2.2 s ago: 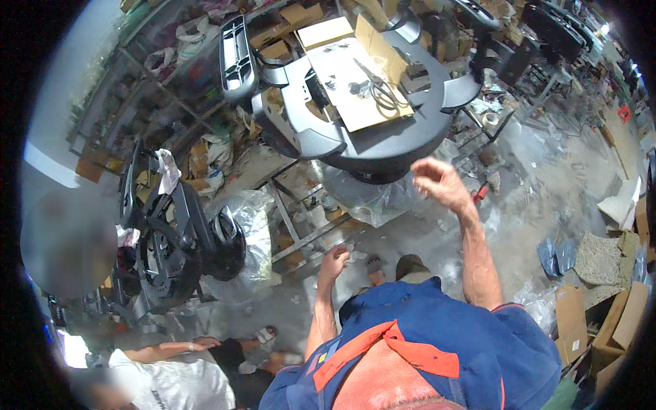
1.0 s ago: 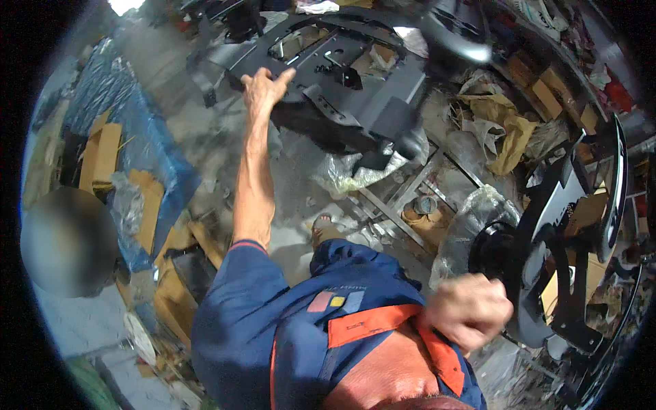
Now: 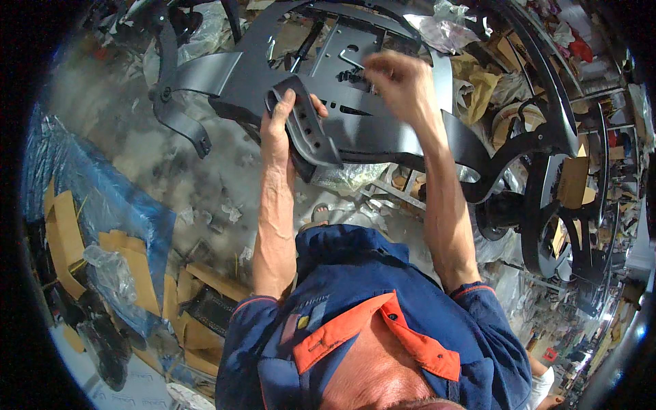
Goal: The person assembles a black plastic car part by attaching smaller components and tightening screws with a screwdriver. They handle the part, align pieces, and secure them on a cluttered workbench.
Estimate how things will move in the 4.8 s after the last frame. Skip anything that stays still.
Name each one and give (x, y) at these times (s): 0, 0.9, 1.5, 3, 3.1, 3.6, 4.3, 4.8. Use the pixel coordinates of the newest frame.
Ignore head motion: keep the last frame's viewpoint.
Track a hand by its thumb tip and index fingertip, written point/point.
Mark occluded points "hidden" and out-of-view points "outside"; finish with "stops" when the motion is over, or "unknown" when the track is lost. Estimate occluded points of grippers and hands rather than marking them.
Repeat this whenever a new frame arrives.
black curved bracket with screw holes: (308, 123) (312, 100) (312, 98) (319, 93) (325, 94) (307, 164) (285, 339) (266, 371)
black curved bracket: (301, 162) (304, 134) (306, 129) (309, 122) (310, 136) (316, 199) (303, 354) (282, 385)
left hand: (290, 92)/(309, 96) (292, 67)/(310, 74) (294, 65)/(309, 71) (300, 61)/(315, 66) (301, 59)/(319, 64) (262, 173)/(277, 153) (275, 362)/(274, 355) (259, 393)/(260, 387)
right hand: (369, 72)/(367, 62) (352, 73)/(338, 70) (379, 18)/(371, 18) (397, 21)/(383, 22) (390, 16)/(377, 17) (360, 14)/(363, 14) (265, 304)/(248, 301) (273, 384)/(266, 380)

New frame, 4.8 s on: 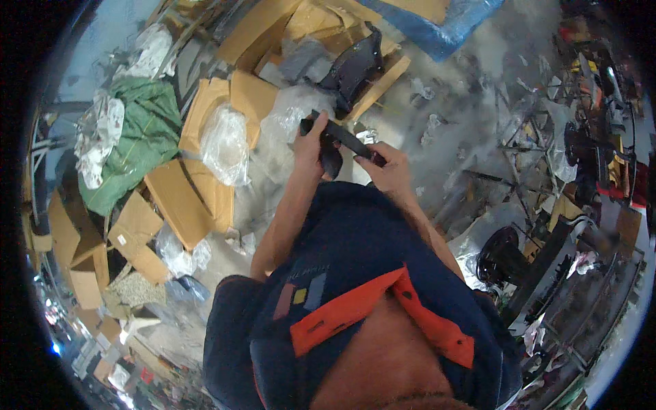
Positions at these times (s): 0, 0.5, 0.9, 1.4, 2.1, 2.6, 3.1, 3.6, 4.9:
black curved bracket with screw holes: (346, 138) (358, 74) (381, 36) (377, 33) (371, 18) (369, 25) (372, 28) (374, 29) (371, 24)
black curved bracket: (330, 159) (317, 110) (331, 68) (344, 32) (362, 22) (359, 31) (358, 37) stops
left hand: (322, 114)/(323, 116) (332, 80)/(325, 69) (372, 46)/(368, 30) (369, 30)/(368, 22) (372, 10)/(363, 10) (370, 19)/(362, 20) (368, 23)/(364, 24) (368, 22)/(368, 24) (364, 16)/(361, 19)
right hand: (359, 159)/(363, 148) (386, 80)/(383, 88) (398, 36)/(398, 44) (394, 38)/(394, 45) (379, 22)/(377, 28) (377, 26)/(378, 36) (379, 30)/(383, 36) (382, 33)/(386, 39) (380, 27)/(381, 30)

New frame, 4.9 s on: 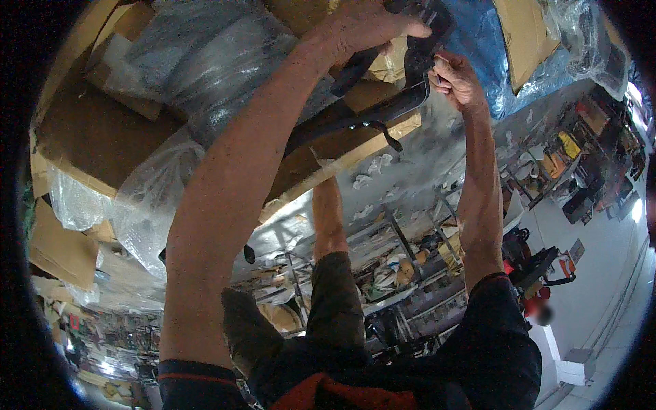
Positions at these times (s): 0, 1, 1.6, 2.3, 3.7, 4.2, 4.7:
black curved bracket with screw holes: (424, 43) (409, 46) (415, 10) (395, 31) (414, 40) (241, 123) (160, 221)
black curved bracket: (355, 70) (368, 62) (386, 36) (355, 75) (352, 65) (138, 149) (148, 245)
silver hex key: hidden hidden hidden (444, 96) hidden hidden (157, 205)
left hand: (434, 30)/(410, 4) (422, 32)/(394, 8) outside (404, 12)/(378, 7) (438, 28)/(413, 26) (204, 103)/(209, 51) (163, 223)/(164, 183)
right hand: (436, 62)/(430, 65) (422, 67)/(408, 81) (430, 47)/(401, 61) (452, 76)/(436, 73) (459, 31)/(450, 34) (234, 80)/(276, 62) (134, 213)/(143, 199)

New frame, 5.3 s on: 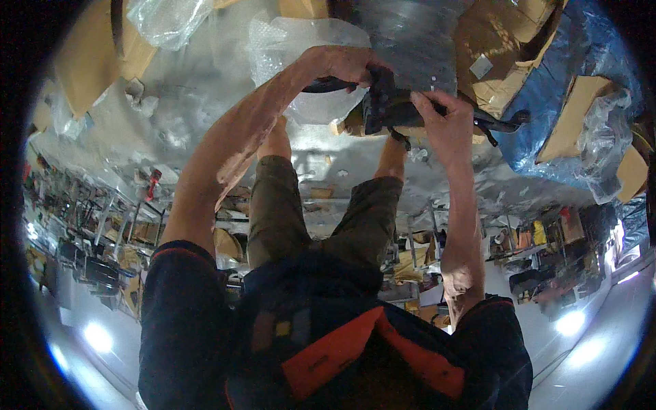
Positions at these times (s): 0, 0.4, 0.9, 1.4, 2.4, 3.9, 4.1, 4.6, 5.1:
black curved bracket with screw holes: (379, 97) (376, 97) (356, 88) (349, 85) (336, 95) (350, 110) (355, 107) (345, 102) (348, 100)
black curved bracket: (328, 85) (334, 91) (323, 112) (341, 121) (320, 137) (332, 79) (321, 91) (313, 101) (319, 113)
silver hex key: hidden hidden hidden hidden hidden (418, 83) (405, 86) (369, 93) (363, 95)
left hand: (365, 89)/(387, 87) (370, 92)/(386, 85) (357, 107)/(362, 84) (361, 103)/(355, 76) (332, 109)/(328, 89) (365, 110)/(366, 108) (375, 102)/(374, 98) (375, 84)/(368, 87) (366, 73)/(361, 80)
right hand: (412, 101)/(418, 100) (388, 117)/(390, 116) (367, 121)/(370, 117) (365, 116)/(366, 113) (359, 101)/(354, 89) (419, 98)/(408, 104) (393, 91)/(386, 95) (373, 99)/(369, 101) (367, 110)/(360, 103)

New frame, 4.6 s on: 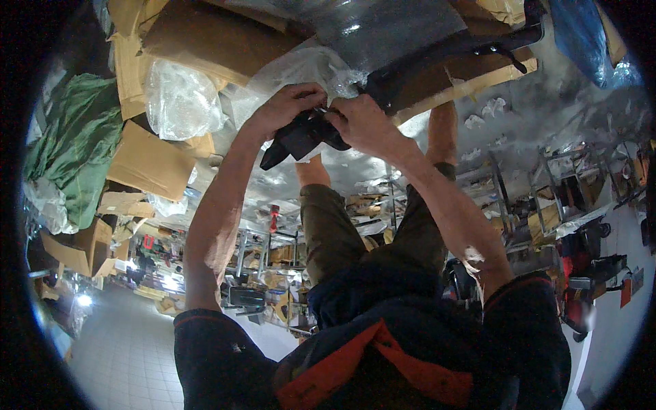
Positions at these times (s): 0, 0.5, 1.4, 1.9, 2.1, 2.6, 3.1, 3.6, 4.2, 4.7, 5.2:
black curved bracket: (275, 155) (284, 161) (288, 167) (289, 168) (290, 170) (292, 172) (292, 172) (282, 125) (287, 184) (297, 185) (307, 187)
silver hex key: (325, 110) (319, 116) (324, 105) (322, 107) (320, 107) (320, 106) (317, 108) (303, 89) hidden hidden hidden
left hand: (323, 98)/(326, 102) (307, 97)/(312, 102) (302, 96)/(312, 103) (302, 97)/(312, 102) (299, 98)/(309, 102) (299, 98)/(309, 103) (299, 99)/(307, 103) (280, 88)/(287, 91) (325, 157)/(322, 115) (330, 139)/(318, 115) (331, 141)/(319, 116)
right hand: (329, 114)/(334, 114) (330, 128)/(326, 123) (328, 125)/(329, 118) (325, 131)/(322, 124) (324, 132)/(321, 121) (322, 130)/(324, 125) (318, 124)/(323, 122) (319, 126)/(324, 126) (323, 127)/(324, 123) (324, 127)/(325, 123) (323, 125)/(332, 127)

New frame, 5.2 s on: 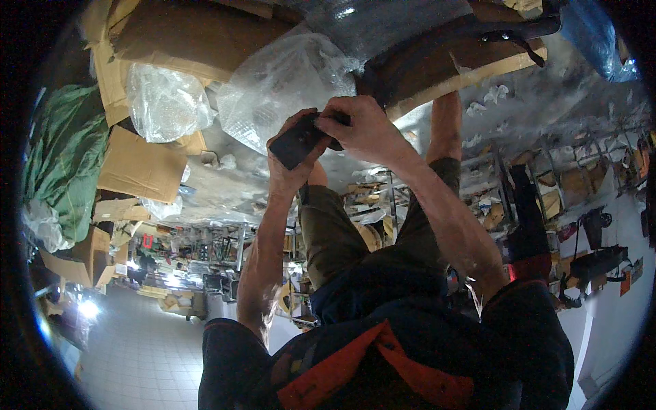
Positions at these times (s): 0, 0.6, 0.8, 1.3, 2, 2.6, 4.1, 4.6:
right hand: (318, 124)/(329, 125) (321, 124)/(325, 124) (321, 124)/(327, 123) (317, 121)/(325, 121) (319, 123)/(328, 124) (320, 121)/(326, 120) (339, 123)/(334, 118) (335, 127)/(330, 123)

